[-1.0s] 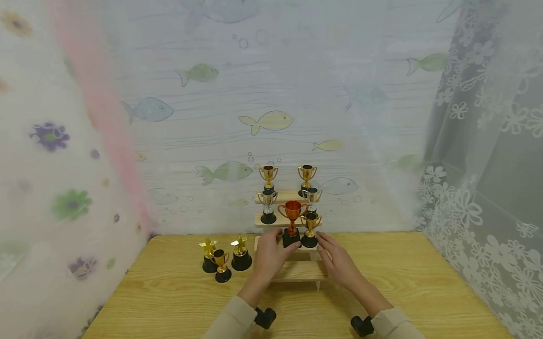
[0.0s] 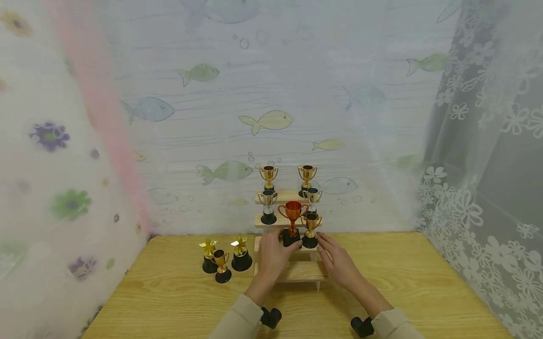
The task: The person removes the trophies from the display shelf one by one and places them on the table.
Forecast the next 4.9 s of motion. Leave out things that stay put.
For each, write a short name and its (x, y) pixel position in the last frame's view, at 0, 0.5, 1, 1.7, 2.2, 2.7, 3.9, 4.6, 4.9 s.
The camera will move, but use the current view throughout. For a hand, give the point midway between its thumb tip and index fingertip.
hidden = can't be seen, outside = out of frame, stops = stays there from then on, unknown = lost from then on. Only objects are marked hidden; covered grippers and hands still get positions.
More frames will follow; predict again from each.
large red-bronze trophy: (292, 223) (290, 223) (285, 224) (271, 228) (262, 233) (253, 236) (239, 259) (241, 269) (241, 272)
left hand: (292, 234) (293, 234) (287, 236) (272, 241) (265, 245) (256, 250) (241, 273) (242, 282) (242, 284)

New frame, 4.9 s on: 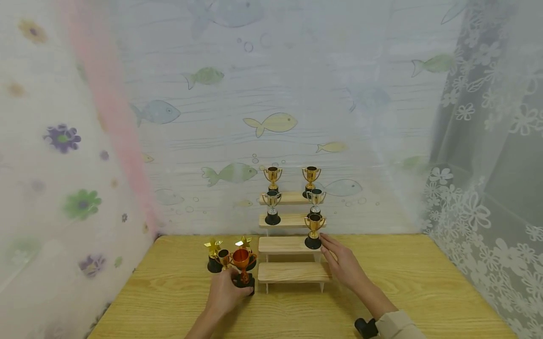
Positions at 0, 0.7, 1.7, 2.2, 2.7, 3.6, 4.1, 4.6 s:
left hand: (246, 283) (241, 283) (280, 277) (297, 254) (304, 241) (310, 235) stops

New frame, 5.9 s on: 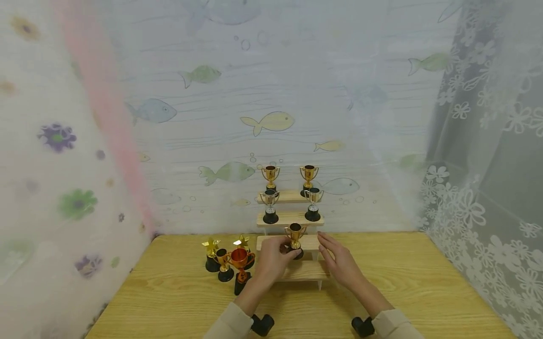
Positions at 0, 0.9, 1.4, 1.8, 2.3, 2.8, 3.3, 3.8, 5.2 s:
small gold cup trophy: (295, 241) (277, 263) (263, 273) (255, 278) (240, 284) (223, 286) (215, 287) stops
left hand: (297, 246) (278, 270) (266, 280) (257, 284) (243, 289) (225, 289) (216, 290) (215, 291) (226, 261)

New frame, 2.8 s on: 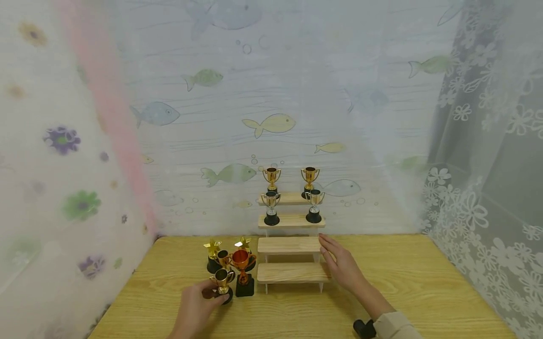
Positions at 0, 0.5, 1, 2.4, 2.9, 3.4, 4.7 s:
small gold cup trophy: (223, 286) (216, 287) (215, 287) (212, 282) stops
left hand: (226, 291) (217, 291) (216, 293) (227, 263) (251, 245) (265, 221) (271, 215)

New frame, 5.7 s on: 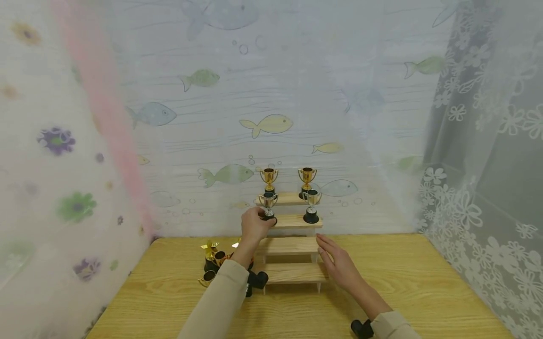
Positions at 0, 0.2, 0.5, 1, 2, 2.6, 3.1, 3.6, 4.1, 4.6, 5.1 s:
small silver cup trophy: (269, 207) (270, 208) (274, 212) (279, 217) (296, 241) (302, 254) (309, 268) (312, 275) (315, 280) (318, 287) (319, 293)
left hand: (269, 217) (272, 217) (276, 221) (280, 226) (297, 250) (304, 264) (310, 280) (314, 287) (315, 290) (318, 299) (319, 303)

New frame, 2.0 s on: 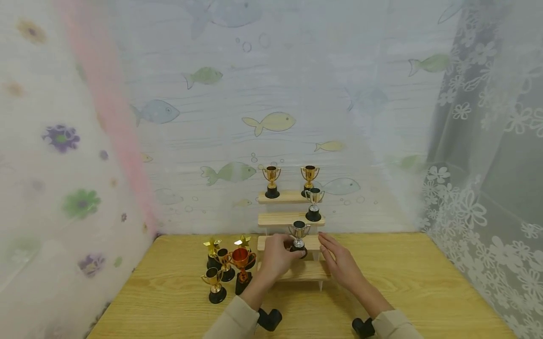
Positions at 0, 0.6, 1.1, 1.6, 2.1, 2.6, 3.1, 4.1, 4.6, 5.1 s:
small silver cup trophy: (299, 239) (305, 252) (311, 266) (315, 273) (317, 278) (320, 285) (321, 291) (326, 296) (327, 300) (328, 304)
left hand: (300, 248) (306, 262) (313, 277) (316, 285) (318, 288) (320, 296) (321, 301) (325, 308) (326, 311) (326, 315)

